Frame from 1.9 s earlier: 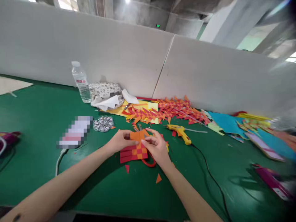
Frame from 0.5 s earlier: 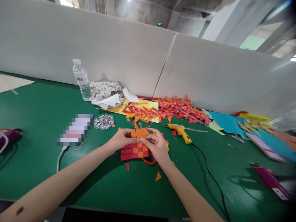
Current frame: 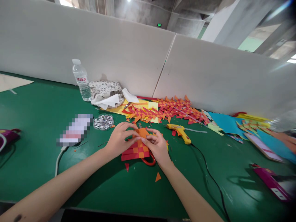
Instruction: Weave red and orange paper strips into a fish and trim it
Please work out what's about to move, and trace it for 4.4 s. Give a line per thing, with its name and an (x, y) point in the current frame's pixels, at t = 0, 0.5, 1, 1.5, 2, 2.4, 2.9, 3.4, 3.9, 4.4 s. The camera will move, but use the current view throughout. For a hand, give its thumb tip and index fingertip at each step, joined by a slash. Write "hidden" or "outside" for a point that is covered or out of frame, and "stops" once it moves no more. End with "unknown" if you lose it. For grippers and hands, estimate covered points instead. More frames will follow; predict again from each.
left hand: (139, 137)/(139, 137) (140, 138)/(141, 139) (140, 138)/(141, 140) (135, 127)/(133, 127) (140, 137)/(139, 132) (143, 145)/(142, 139) (143, 146)/(145, 133) (142, 143)/(143, 137) (141, 142)/(143, 138) (141, 143)/(140, 143)
right hand: (142, 138)/(147, 131) (143, 138)/(148, 131) (143, 138)/(149, 130) (146, 135)/(151, 129) (142, 139)/(147, 132) (147, 136)/(153, 129) (144, 137)/(150, 130) stops

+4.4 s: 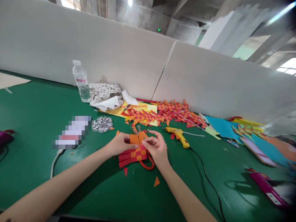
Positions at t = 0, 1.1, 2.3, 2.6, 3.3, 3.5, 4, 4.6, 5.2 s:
red and orange woven paper piece: (135, 151) (137, 149) (141, 136) (140, 136) (142, 141) (142, 142) (142, 151) (142, 156) (143, 157)
left hand: (140, 146)/(139, 147) (140, 142)/(133, 148) (136, 133)/(133, 127) (135, 132)/(133, 129) (137, 135)/(134, 132) (137, 135)/(135, 132) (140, 143)/(138, 140) (141, 144)/(140, 147) (141, 148)/(139, 150)
right hand: (143, 142)/(150, 133) (142, 143)/(147, 133) (148, 138)/(155, 129) (146, 139)/(152, 129) (152, 134)/(153, 131) (154, 134)/(154, 139) (149, 140)/(156, 141) (143, 143)/(152, 142) (142, 145)/(151, 143)

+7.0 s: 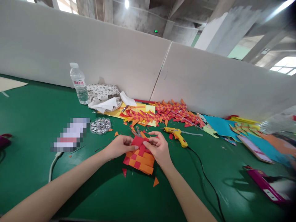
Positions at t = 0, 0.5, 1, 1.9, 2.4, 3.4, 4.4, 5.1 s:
red and orange woven paper piece: (140, 155) (139, 153) (139, 152) (133, 145) (134, 147) (139, 150) (140, 152) (142, 149)
left hand: (140, 148)/(140, 147) (139, 149)/(138, 144) (138, 149)/(136, 144) (138, 143)/(137, 136) (138, 143)/(136, 137) (140, 148)/(137, 142) (138, 143)/(136, 144) (139, 148)/(139, 143)
right hand: (144, 141)/(149, 135) (142, 143)/(147, 135) (141, 145)/(146, 135) (141, 144)/(144, 135) (140, 146)/(144, 134) (139, 151)/(141, 135) (138, 151)/(141, 136) (140, 147)/(143, 134)

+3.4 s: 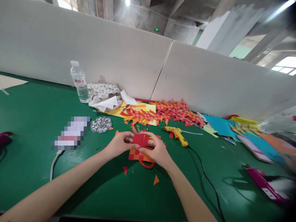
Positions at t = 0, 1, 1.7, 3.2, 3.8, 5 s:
left hand: (141, 147)/(138, 141) (139, 141)/(137, 143) (140, 147)/(140, 141) (140, 153)/(138, 153) (142, 147)/(138, 150) (140, 147)/(141, 145)
right hand: (140, 150)/(141, 134) (139, 149)/(142, 135) (141, 146)/(144, 133) (143, 143)/(147, 132) stops

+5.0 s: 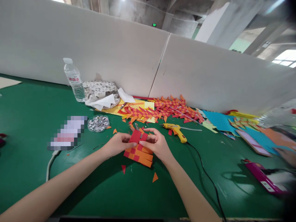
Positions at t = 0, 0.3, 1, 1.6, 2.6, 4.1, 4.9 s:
red and orange woven paper piece: (139, 150) (138, 150) (138, 149) (135, 144) (136, 142) (137, 137) (130, 155)
left hand: (138, 145)/(139, 143) (139, 145)/(140, 143) (141, 148)/(142, 145) (138, 139)/(138, 137) (136, 138)/(135, 139) (135, 133)/(132, 134) (138, 144)/(134, 146)
right hand: (141, 142)/(145, 132) (139, 142)/(143, 132) (139, 140)/(143, 133) (139, 142)/(143, 131) (144, 137)/(149, 127) (144, 136)/(150, 128) (138, 148)/(143, 143)

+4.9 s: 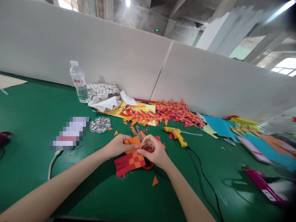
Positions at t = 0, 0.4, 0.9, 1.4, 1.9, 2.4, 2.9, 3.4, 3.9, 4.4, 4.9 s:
red and orange woven paper piece: (131, 158) (132, 155) (131, 153) (131, 155) (130, 155) (131, 157) (131, 156) (133, 153) (137, 147) (135, 150) (135, 150)
left hand: (139, 146)/(135, 149) (139, 143)/(133, 145) (139, 141)/(133, 144) (138, 141)/(134, 143) (138, 141)/(133, 143) (139, 144)/(133, 145) (138, 141)/(133, 143) (139, 142)/(135, 137) (137, 138)/(133, 130) (135, 141)/(135, 132) (136, 135)/(136, 135)
right hand: (139, 151)/(144, 146) (145, 148)/(140, 147) (140, 150)/(139, 145) (138, 149)/(139, 146) (138, 150)/(139, 146) (140, 144)/(141, 141) (139, 144)/(143, 142) (140, 143)/(145, 140) (143, 140)/(148, 134) (141, 144)/(146, 135) (139, 145)/(144, 135)

